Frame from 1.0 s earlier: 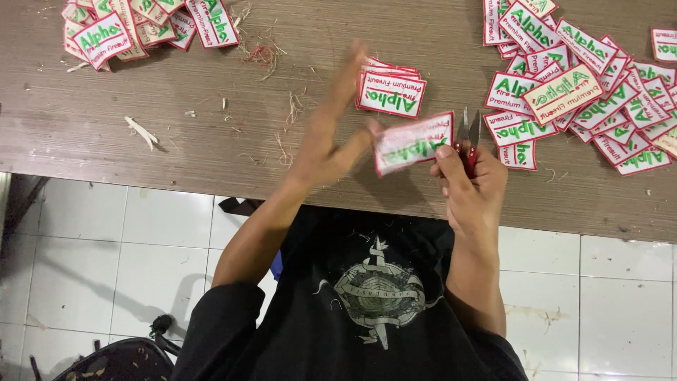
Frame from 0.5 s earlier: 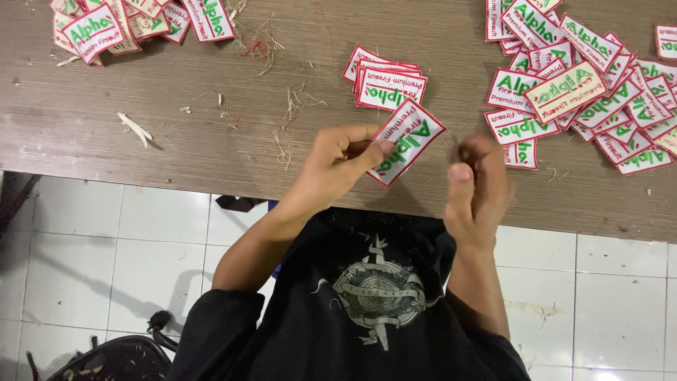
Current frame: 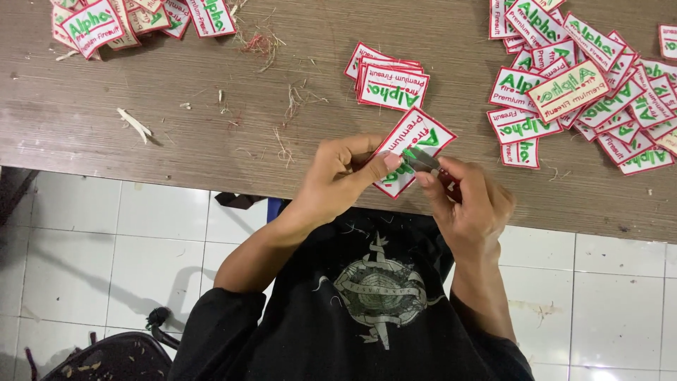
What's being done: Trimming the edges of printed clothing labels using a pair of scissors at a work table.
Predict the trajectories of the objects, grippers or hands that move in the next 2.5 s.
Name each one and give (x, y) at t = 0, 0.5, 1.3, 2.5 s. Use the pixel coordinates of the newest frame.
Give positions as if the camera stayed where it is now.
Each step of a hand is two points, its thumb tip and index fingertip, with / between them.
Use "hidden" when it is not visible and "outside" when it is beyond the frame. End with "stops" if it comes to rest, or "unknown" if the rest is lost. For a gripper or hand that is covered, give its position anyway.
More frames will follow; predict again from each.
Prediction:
red-bordered white Alpha label: (410, 151) (422, 160) (369, 153) (373, 163)
red-handled thread snips: (434, 169) (482, 161) (425, 172) (421, 176)
left hand: (405, 158)/(412, 147) (415, 196)/(414, 193) (390, 161)/(377, 143) (400, 171)/(387, 154)
right hand: (423, 169)/(443, 160) (450, 147)/(449, 158) (435, 175)/(415, 185) (427, 177)/(414, 191)

